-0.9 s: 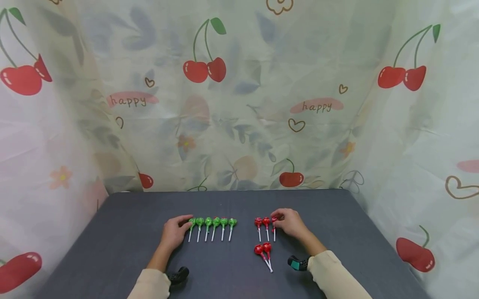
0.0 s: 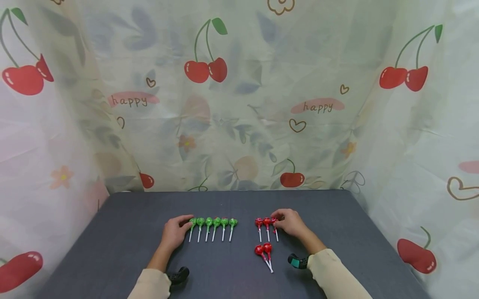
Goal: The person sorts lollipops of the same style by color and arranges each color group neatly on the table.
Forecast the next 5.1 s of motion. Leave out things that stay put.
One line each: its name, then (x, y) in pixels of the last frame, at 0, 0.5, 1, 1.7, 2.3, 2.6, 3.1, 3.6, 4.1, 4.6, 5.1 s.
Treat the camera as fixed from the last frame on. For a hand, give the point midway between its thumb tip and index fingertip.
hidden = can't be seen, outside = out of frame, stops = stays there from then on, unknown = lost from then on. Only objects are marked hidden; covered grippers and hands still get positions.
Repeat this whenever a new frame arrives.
red lollipop: (268, 250) (268, 250) (268, 250) (268, 250) (268, 250) (271, 255) (273, 251) (280, 230) (286, 224) stops
right hand: (271, 218) (271, 218) (275, 213) (267, 237) (264, 246) (267, 249) (269, 245) (275, 225) (281, 219) stops

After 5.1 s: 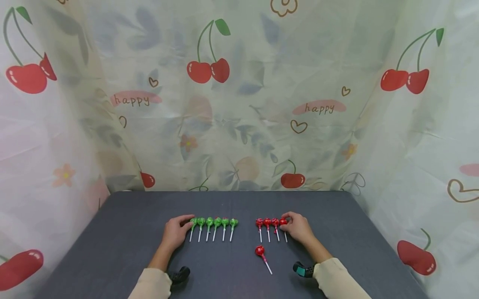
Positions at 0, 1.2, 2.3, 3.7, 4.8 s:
red lollipop: (260, 252) (260, 252) (261, 253) (290, 221) (291, 224)
right hand: (280, 220) (266, 234) (257, 250) (285, 216) (286, 220)

